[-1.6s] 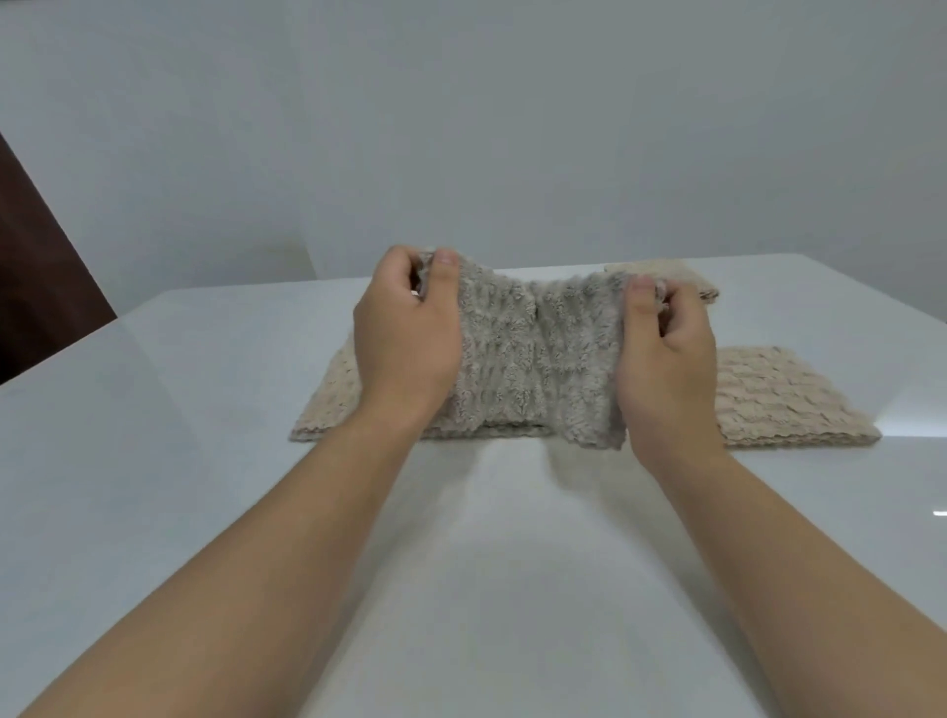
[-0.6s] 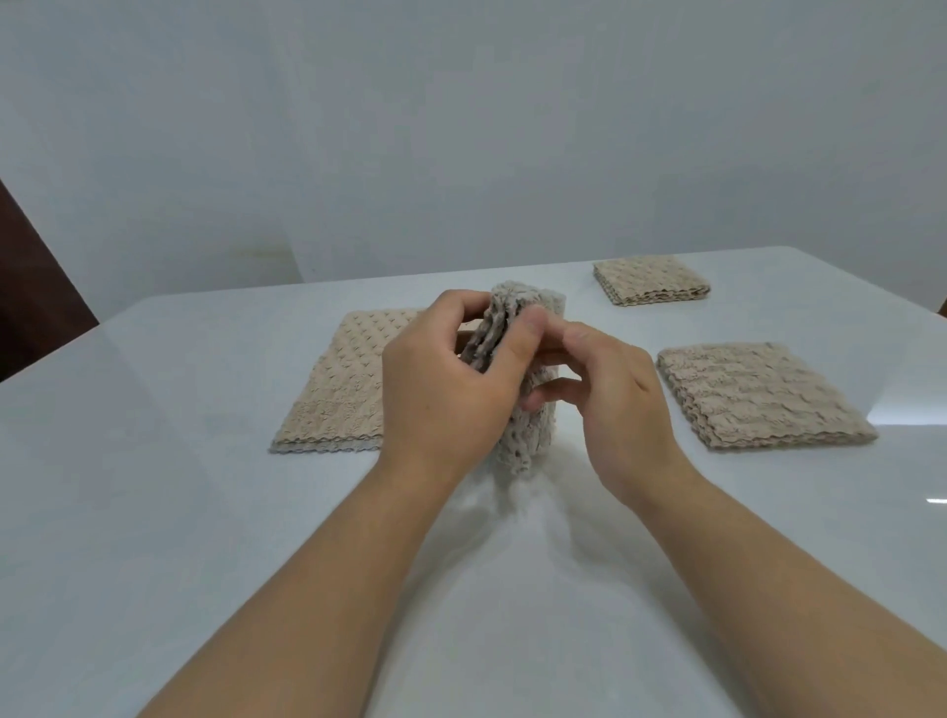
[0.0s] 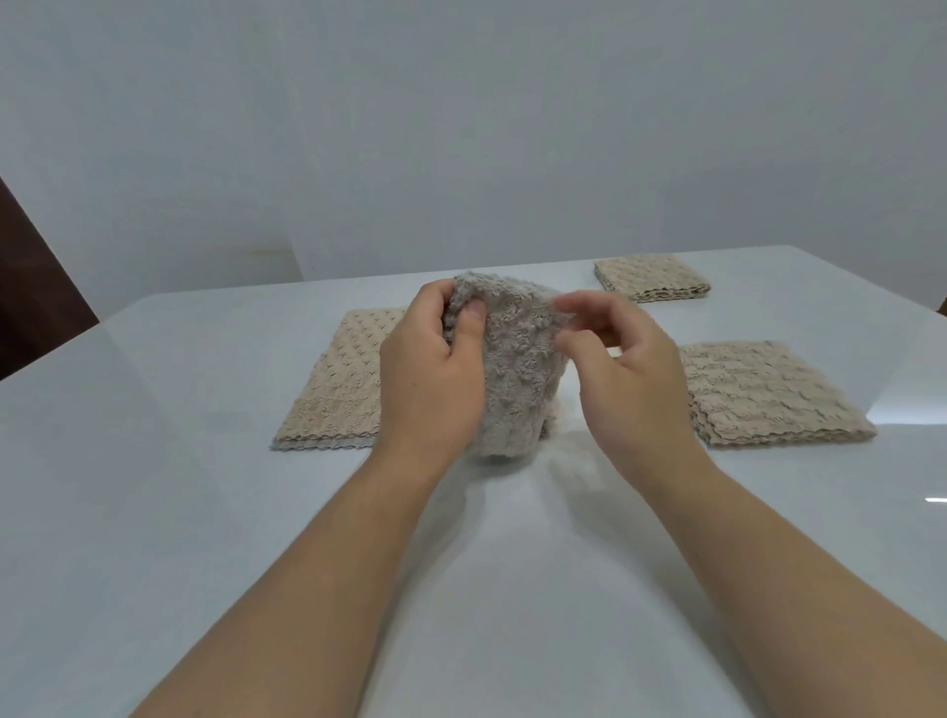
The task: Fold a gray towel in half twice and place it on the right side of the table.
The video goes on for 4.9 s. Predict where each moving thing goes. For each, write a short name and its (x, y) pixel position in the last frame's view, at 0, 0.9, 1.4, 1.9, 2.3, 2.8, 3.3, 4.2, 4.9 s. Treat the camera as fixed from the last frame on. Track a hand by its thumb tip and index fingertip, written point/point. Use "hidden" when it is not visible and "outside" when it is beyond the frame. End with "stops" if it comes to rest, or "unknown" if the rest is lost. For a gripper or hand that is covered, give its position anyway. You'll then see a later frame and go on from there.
gray textured towel: (512, 364) (520, 407) (519, 420) (515, 405) (515, 410) (519, 390) (513, 380) (522, 372) (527, 376)
left hand: (475, 297)/(485, 300) (494, 329)/(495, 354) (489, 358)/(499, 373) (462, 327)/(473, 346) (458, 334)/(472, 329) (474, 345)/(485, 347) (463, 343)/(455, 341) (488, 353)/(464, 342) (497, 364)/(458, 334)
right hand: (568, 332)/(554, 304) (585, 324)/(564, 349) (567, 332)/(559, 370) (561, 325)/(547, 355) (563, 350)/(577, 353) (578, 324)/(575, 340) (540, 378)/(556, 319) (577, 364)/(548, 384) (580, 377)/(578, 393)

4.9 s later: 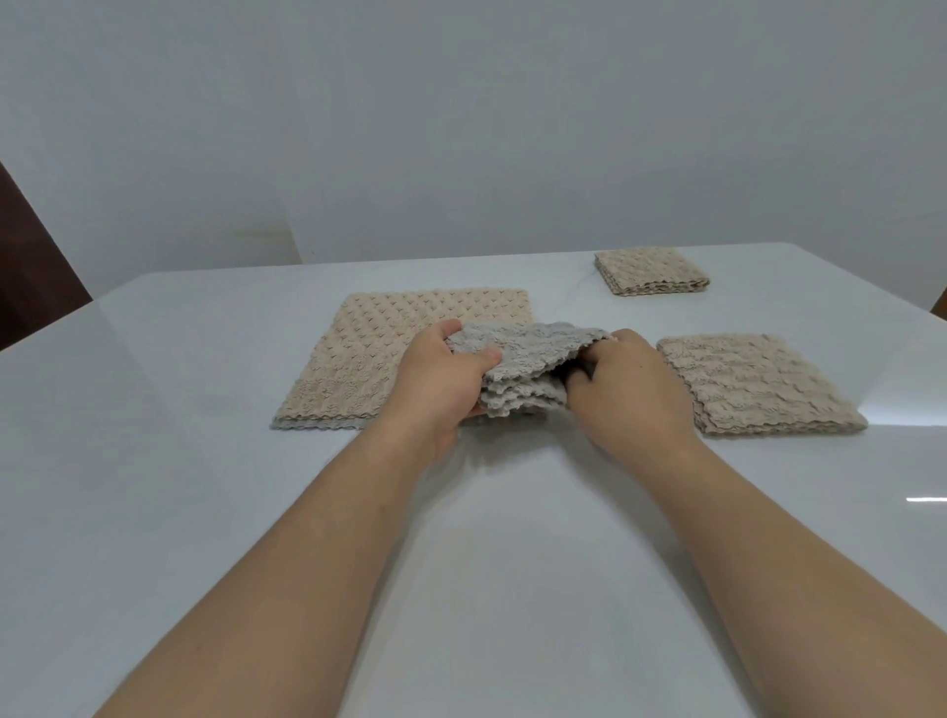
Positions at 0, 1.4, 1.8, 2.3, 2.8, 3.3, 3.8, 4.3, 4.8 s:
gray textured towel: (528, 361) (504, 356) (496, 352) (501, 338) (551, 358) (557, 364) (539, 395) (540, 390) (535, 386)
left hand: (499, 349)/(460, 319) (438, 356)/(439, 329) (434, 354)/(456, 338) (464, 332)/(463, 273) (513, 356)/(523, 276) (505, 313)/(523, 341) (470, 298)/(478, 342) (460, 296)/(465, 347) (469, 289)/(487, 342)
right hand: (580, 364)/(578, 380) (534, 388)/(555, 382) (545, 381)/(550, 380) (621, 277)/(606, 342) (605, 294)/(591, 354) (600, 295)/(611, 336) (600, 292)/(602, 355) (608, 289)/(608, 344) (598, 305)/(592, 357)

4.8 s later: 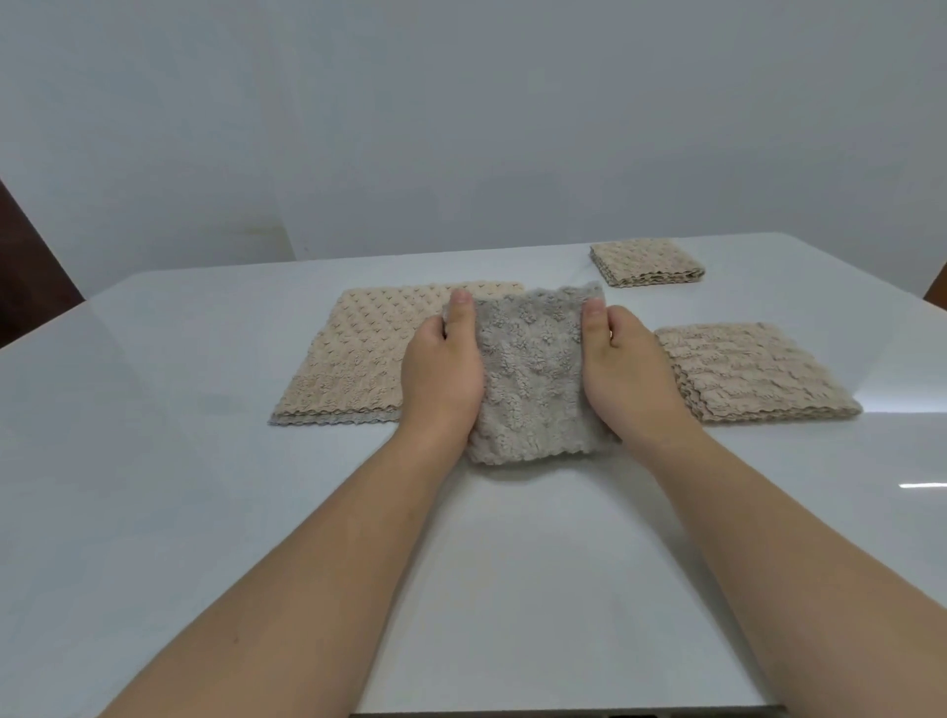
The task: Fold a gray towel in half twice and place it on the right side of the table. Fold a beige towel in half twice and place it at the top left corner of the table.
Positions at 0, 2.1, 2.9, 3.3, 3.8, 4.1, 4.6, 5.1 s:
gray textured towel: (533, 376) (829, 317) (826, 322) (834, 312) stops
beige textured towel: (385, 343) (385, 343) (385, 343) (385, 343) (385, 343) (385, 343) (385, 343) (435, 358)
left hand: (465, 281)/(484, 334) (777, 293)/(766, 293) (821, 307)/(795, 281) (811, 268)/(780, 253) (594, 297)/(595, 265) (497, 321)/(498, 284) (344, 327)/(346, 335) (328, 346)/(334, 327)
right hand: (594, 296)/(589, 347) (874, 280)/(853, 271) (856, 292)/(851, 279) (869, 266)/(859, 259) (675, 253)/(655, 266) (569, 298)/(554, 290) (519, 311)/(520, 340) (516, 313)/(516, 314)

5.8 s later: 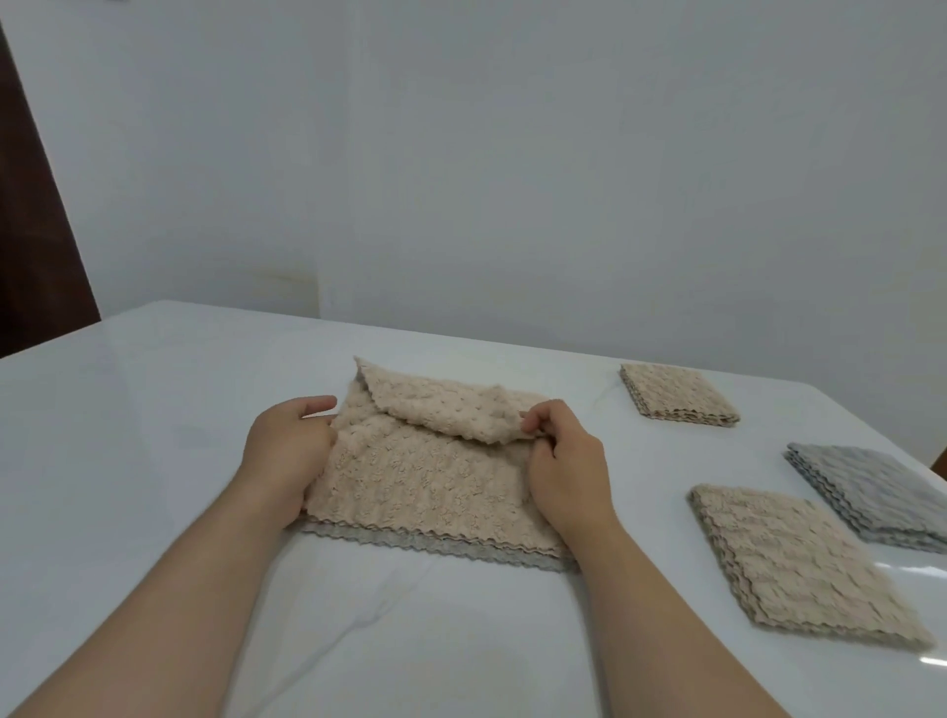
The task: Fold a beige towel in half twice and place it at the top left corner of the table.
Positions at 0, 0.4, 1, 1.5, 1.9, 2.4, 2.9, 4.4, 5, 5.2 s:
beige textured towel: (436, 437) (446, 436) (451, 451) (447, 445) (452, 432) (457, 445) (447, 467) stops
left hand: (324, 439)/(336, 401) (356, 426)/(346, 402) (338, 421)/(364, 424) (338, 434)/(329, 359) (373, 403)/(376, 386) (387, 407)/(390, 412) (347, 423)/(336, 396) (325, 425)/(303, 414) (340, 440)/(337, 395) (339, 446)/(340, 389)
right hand: (547, 450)/(525, 430) (506, 439)/(525, 402) (558, 469)/(538, 402) (542, 467)/(543, 456) (541, 439)/(547, 428) (557, 438)/(555, 399) (536, 445)/(536, 416) (549, 448)/(556, 437) (544, 457)/(537, 429) (546, 443)/(539, 428)

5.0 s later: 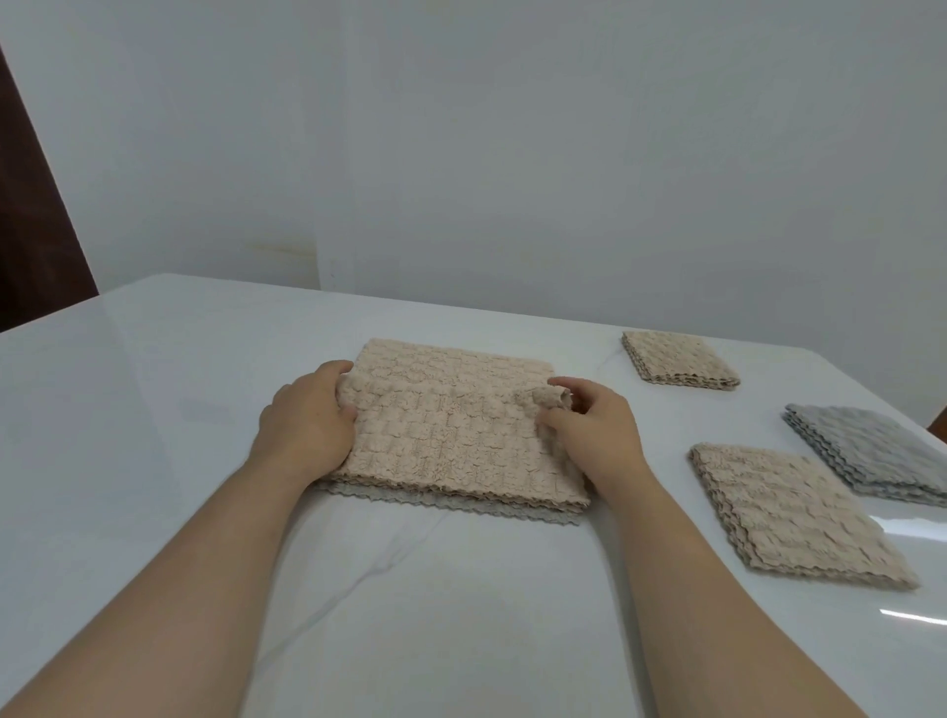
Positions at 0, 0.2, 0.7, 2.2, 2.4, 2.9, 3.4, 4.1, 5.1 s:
beige textured towel: (453, 440) (453, 436) (451, 437) (477, 380) (477, 382) (473, 390) (470, 388) (476, 369) (460, 446)
left hand: (348, 405)/(342, 361) (347, 411)/(346, 355) (353, 403)/(327, 357) (365, 328)/(369, 338) (365, 339)/(367, 335) (357, 365)/(370, 327) (351, 346)/(348, 342) (344, 350)/(350, 342) (357, 445)/(375, 402)
right hand: (548, 418)/(541, 392) (550, 405)/(543, 390) (551, 404)/(558, 353) (609, 355)/(600, 356) (613, 351)/(597, 359) (606, 358)/(599, 342) (598, 355)/(600, 353) (620, 349)/(612, 358) (577, 436)/(565, 431)

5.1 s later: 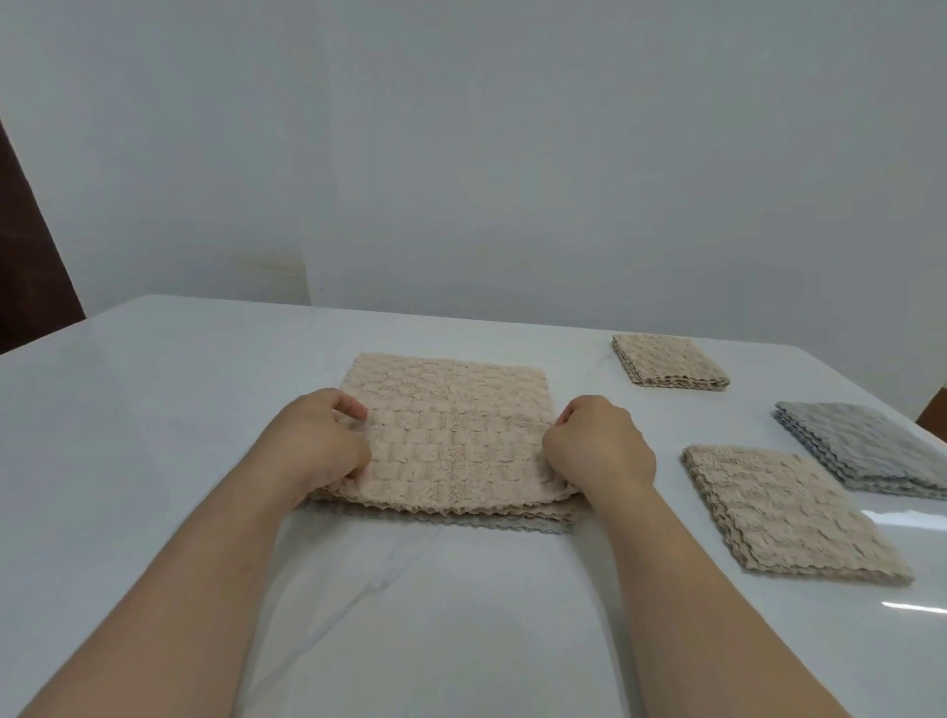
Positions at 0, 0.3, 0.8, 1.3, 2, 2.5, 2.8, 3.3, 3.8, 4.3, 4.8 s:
beige textured towel: (453, 459) (450, 458) (455, 461) (445, 458) (452, 444) (446, 403) (439, 404) (436, 417) (427, 409) (417, 404) (384, 424)
left hand: (349, 463)/(366, 418) (359, 426)/(345, 385) (438, 435)/(425, 403) (341, 399)/(338, 432) (346, 374)/(333, 364) (394, 348)/(392, 346) (424, 360)/(430, 355) (415, 348)/(425, 344) (395, 345)/(396, 323) (379, 342)/(389, 325) (340, 323)/(345, 312)
right hand: (569, 444)/(557, 439) (553, 410)/(559, 412) (484, 433)/(495, 406) (551, 408)/(543, 437) (561, 384)/(562, 363) (493, 366)/(498, 340) (453, 375)/(464, 363) (444, 386)/(438, 361) (467, 384)/(468, 347) (450, 380)/(472, 358) (412, 404)/(430, 428)

